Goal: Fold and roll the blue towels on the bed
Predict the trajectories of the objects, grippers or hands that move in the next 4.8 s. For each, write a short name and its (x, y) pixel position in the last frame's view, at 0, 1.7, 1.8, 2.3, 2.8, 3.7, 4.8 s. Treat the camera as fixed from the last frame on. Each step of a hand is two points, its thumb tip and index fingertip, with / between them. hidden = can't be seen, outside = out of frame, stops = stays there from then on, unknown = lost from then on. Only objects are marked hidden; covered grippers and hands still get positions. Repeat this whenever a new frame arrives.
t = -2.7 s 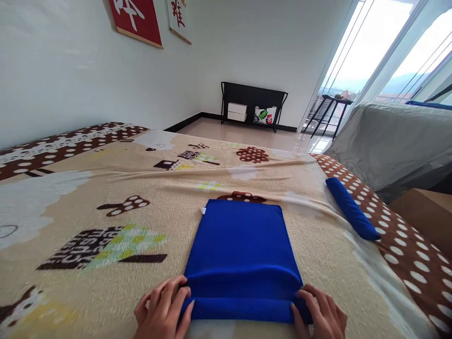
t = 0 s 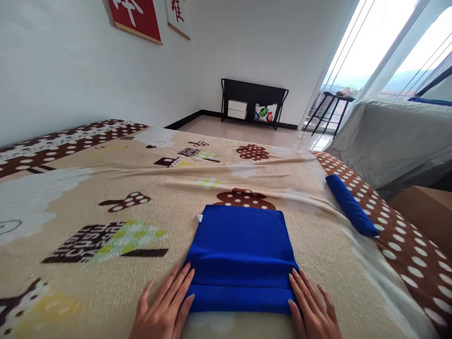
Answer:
left hand: (191, 297)/(197, 272) (177, 308)/(189, 290) (176, 301)/(190, 284) unknown
right hand: (291, 304)/(289, 277) (298, 308)/(292, 293) (298, 304)/(292, 287) (305, 305)/(299, 295) (278, 292)/(282, 267) (254, 284)/(251, 263) (282, 215)/(283, 218)

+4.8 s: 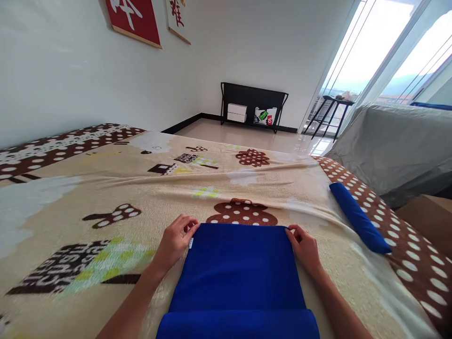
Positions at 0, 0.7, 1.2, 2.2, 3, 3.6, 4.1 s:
blue towel: (240, 282) (239, 288) (239, 290) (240, 290) (240, 294) (242, 270) (238, 257)
left hand: (199, 225)/(199, 227) (187, 252)/(198, 235) outside/(196, 319) (179, 338)/(204, 309) (218, 318)/(227, 288) (222, 269)/(233, 251) (216, 266)/(216, 242)
right hand: (286, 230)/(286, 232) (290, 262)/(283, 243) (308, 338)/(290, 319) (306, 332)/(287, 306) (276, 320)/(272, 287) (272, 278)/(257, 257) (270, 270)/(266, 245)

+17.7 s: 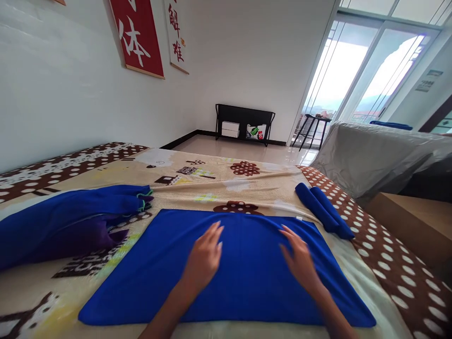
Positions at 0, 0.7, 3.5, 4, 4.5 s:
blue towel: (233, 268) (237, 265) (234, 265) (242, 249) (260, 199)
right hand: (287, 249)/(283, 236) (302, 230)/(301, 220) unknown

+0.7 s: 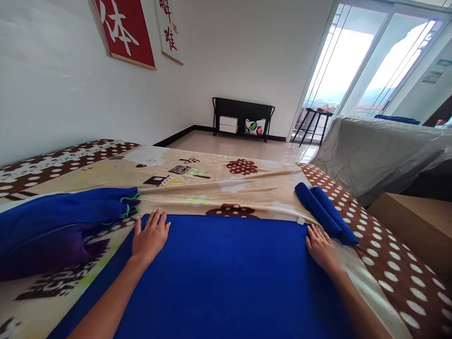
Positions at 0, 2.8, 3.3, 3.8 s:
blue towel: (230, 278) (227, 276) (234, 265) (241, 242)
left hand: (175, 223)/(175, 211) (238, 218)/(235, 212) (230, 183)/(229, 182) (141, 129)/(126, 120)

